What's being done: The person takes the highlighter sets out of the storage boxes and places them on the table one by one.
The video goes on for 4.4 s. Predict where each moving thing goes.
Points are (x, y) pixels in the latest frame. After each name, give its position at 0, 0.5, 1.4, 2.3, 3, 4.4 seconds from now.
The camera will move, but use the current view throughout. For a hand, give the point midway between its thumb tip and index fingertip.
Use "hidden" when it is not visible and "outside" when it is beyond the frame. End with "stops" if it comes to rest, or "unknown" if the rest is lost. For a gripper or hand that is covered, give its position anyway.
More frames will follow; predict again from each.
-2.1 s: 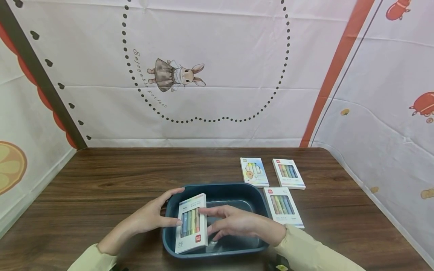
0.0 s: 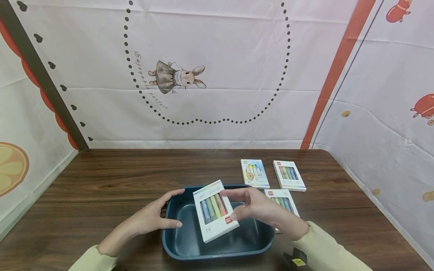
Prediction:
white box of pastel highlighters: (215, 211) (222, 193) (228, 177) (231, 168) (230, 162) (229, 159)
right hand: (221, 205) (230, 190) (236, 175) (240, 167) (239, 161) (236, 159)

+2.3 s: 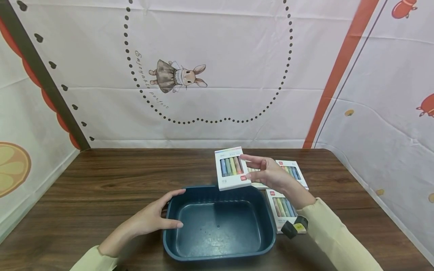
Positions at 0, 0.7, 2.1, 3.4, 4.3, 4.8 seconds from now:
white box of pastel highlighters: (232, 168) (231, 161) (230, 159) (225, 164) (224, 168) (222, 169)
right hand: (241, 167) (241, 161) (237, 159) (231, 163) (229, 166) (228, 169)

